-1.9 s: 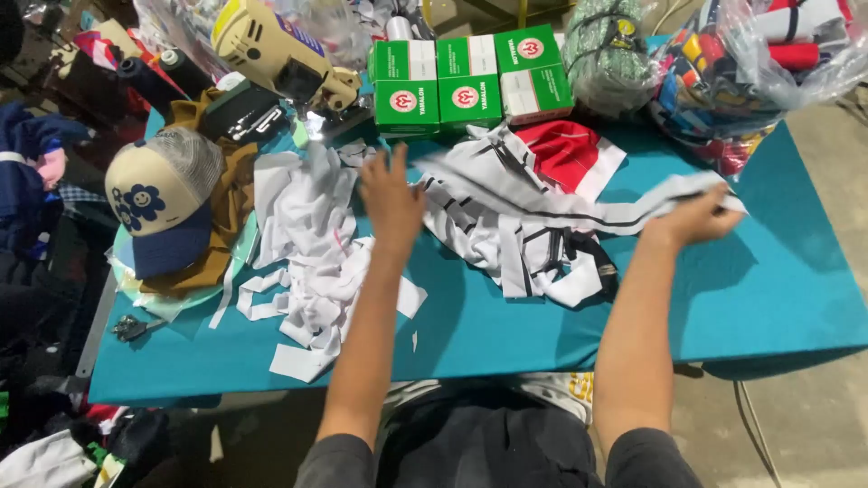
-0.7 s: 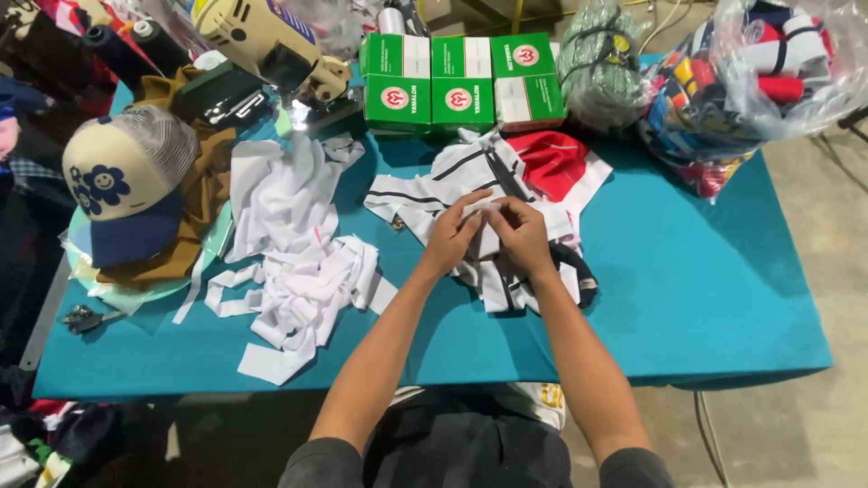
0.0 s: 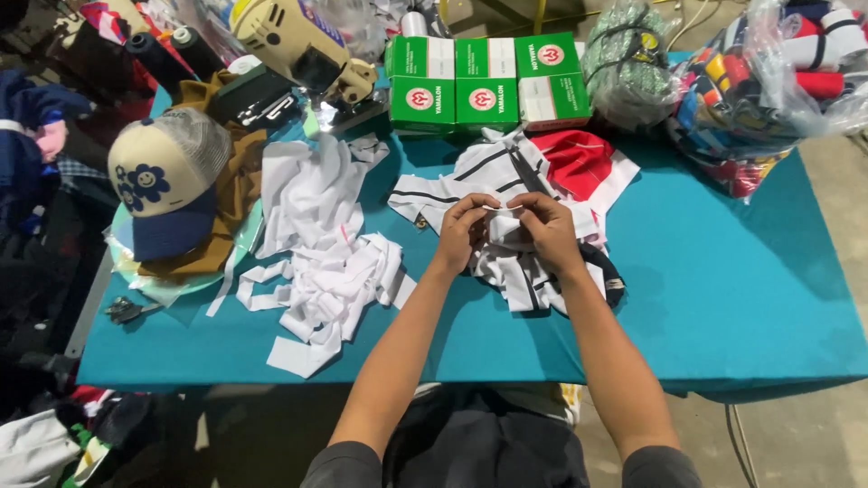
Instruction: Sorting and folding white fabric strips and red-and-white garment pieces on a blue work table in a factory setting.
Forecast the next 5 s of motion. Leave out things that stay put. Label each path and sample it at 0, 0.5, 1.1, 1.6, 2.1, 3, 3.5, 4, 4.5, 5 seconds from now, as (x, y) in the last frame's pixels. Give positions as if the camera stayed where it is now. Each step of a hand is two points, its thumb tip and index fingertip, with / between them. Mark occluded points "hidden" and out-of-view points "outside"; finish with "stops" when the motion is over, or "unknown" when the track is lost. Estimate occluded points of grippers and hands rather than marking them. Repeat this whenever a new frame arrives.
left hand: (485, 208)/(498, 201) (497, 201)/(503, 199) (497, 210)/(501, 199) (494, 206)/(500, 201) (495, 211)/(503, 200) (505, 214)/(502, 206) (505, 216)/(502, 210) (501, 206)/(500, 205) (501, 208)/(502, 201) (505, 217)/(513, 205)

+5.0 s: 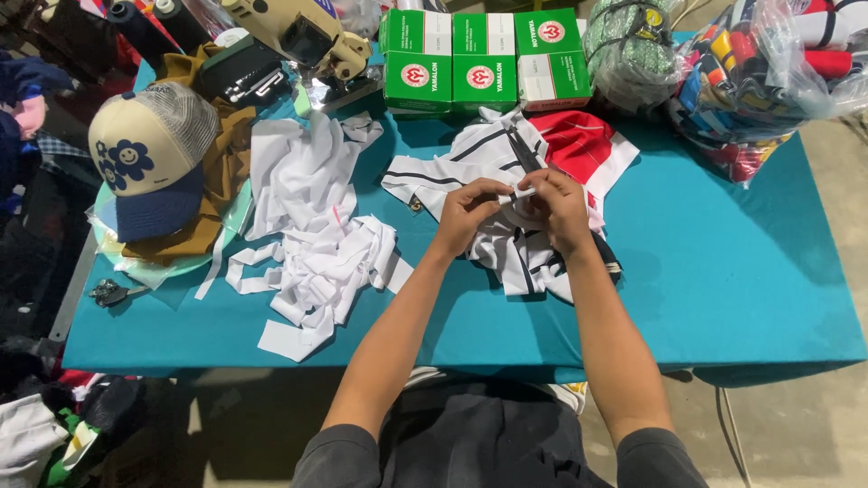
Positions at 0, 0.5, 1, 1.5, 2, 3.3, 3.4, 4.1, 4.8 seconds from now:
white fabric strip with black stripe: (517, 202) (536, 201) (546, 175) (503, 177) (505, 181) stops
left hand: (503, 199)/(512, 187) (526, 227)/(537, 205) (470, 172)/(462, 158) (499, 187)/(504, 185) (500, 192)/(507, 180) (501, 194)/(505, 186) (495, 189)/(500, 186) (494, 186)/(504, 178) (499, 187)/(504, 176)
right hand: (530, 184)/(519, 186) (551, 165)/(560, 154) (645, 154)/(657, 154) (513, 188)/(521, 172) (519, 197)/(513, 182) (518, 191)/(517, 182) stops

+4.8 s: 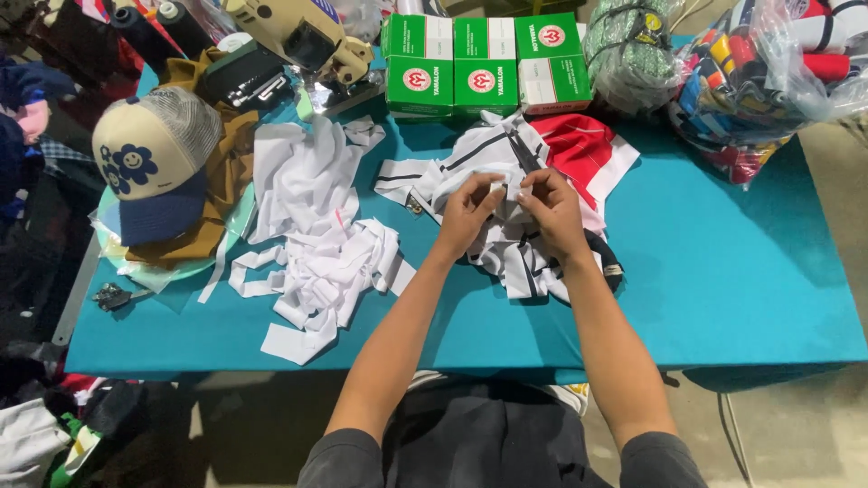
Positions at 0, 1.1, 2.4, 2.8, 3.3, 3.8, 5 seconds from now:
white fabric strip with black stripe: (507, 187) (505, 191) (505, 190) (502, 197) (504, 192) (504, 213) (505, 195)
left hand: (500, 188)/(505, 177) (498, 191)/(505, 186) (497, 190)/(502, 186) (497, 187)/(500, 197) (493, 191)/(498, 186) (487, 184)/(506, 195) (500, 195)/(503, 191)
right hand: (516, 196)/(520, 183) (513, 183)/(518, 196) (510, 196)/(514, 176) (510, 194)/(514, 202) (512, 194)/(515, 186) stops

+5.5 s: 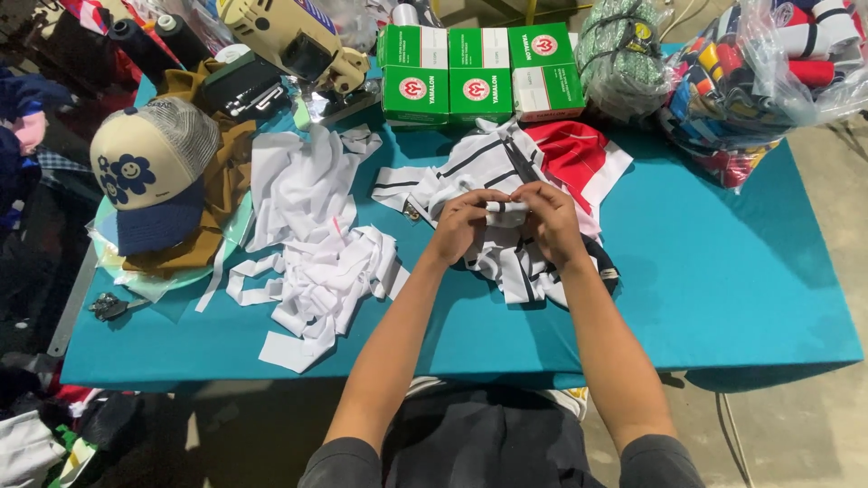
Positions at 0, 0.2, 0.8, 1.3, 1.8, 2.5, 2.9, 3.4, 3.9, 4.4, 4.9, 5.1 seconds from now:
white fabric strip with black stripe: (505, 211) (504, 204) (505, 202) (524, 200) (533, 191) (511, 173) (510, 193) stops
left hand: (492, 201)/(508, 190) (493, 196)/(503, 188) (494, 200)/(502, 192) (517, 221)/(509, 200) (454, 209)/(443, 214) (503, 187)/(494, 156) (509, 192)/(509, 189) (508, 196)/(510, 185) (497, 202)/(510, 186) (507, 196)/(510, 186) stops
right hand: (521, 196)/(511, 192) (507, 204)/(511, 192) (507, 207)/(501, 181) (553, 181)/(551, 173) (656, 170)/(652, 171) (579, 167)/(576, 160) (520, 196)/(518, 190) (522, 191)/(519, 182) (523, 192)/(519, 185) (518, 200)/(521, 183) (516, 200)/(520, 183) (513, 199)/(514, 189)

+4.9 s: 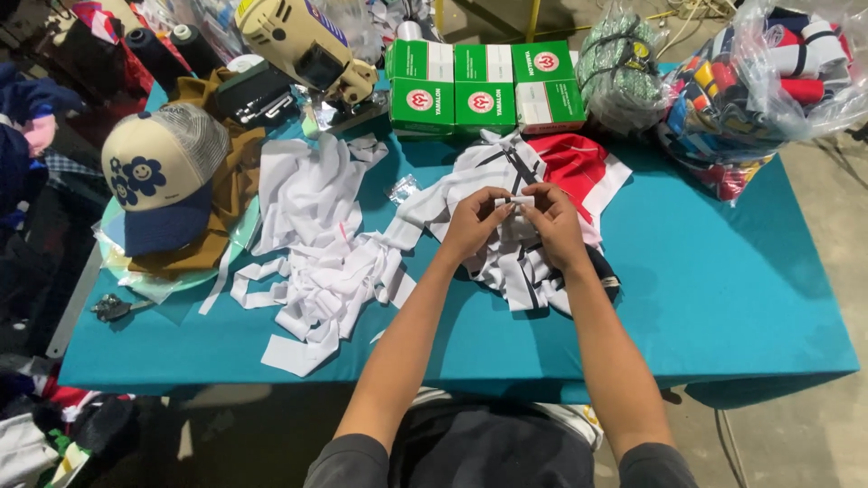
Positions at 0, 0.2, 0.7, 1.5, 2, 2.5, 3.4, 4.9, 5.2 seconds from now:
white fabric strip with black stripe: (514, 207) (515, 206) (517, 204) (515, 203) (513, 198) (503, 206) (520, 191) (515, 200) (511, 201)
left hand: (508, 206)/(511, 197) (505, 202)/(511, 195) (507, 208)/(515, 195) (508, 207)/(518, 199) (514, 201)/(510, 186) (496, 188)/(495, 184) (365, 160)/(362, 165) (505, 199)/(506, 171) (500, 203)/(508, 193)
right hand: (519, 208)/(523, 192) (516, 207)/(518, 197) (526, 207)/(523, 194) (513, 207)/(527, 173) (529, 204)/(526, 192) (501, 220)/(502, 212) (698, 175)/(694, 190) (520, 204)/(520, 197) (519, 205)/(517, 197)

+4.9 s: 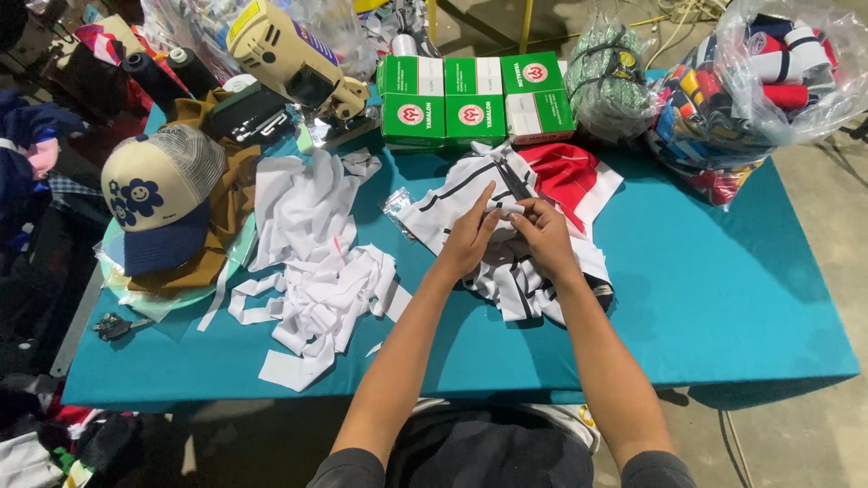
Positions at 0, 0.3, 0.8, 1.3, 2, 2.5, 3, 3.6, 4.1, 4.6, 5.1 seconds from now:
left hand: (494, 211)/(495, 183) (490, 215)/(498, 205) (493, 222)/(498, 207) (484, 222)/(500, 209) (495, 212)/(498, 207) (495, 215)/(498, 203) (501, 230)/(502, 202) (498, 209)/(472, 171) (495, 209)/(498, 205) (494, 215)/(502, 204) (495, 213)/(500, 197)

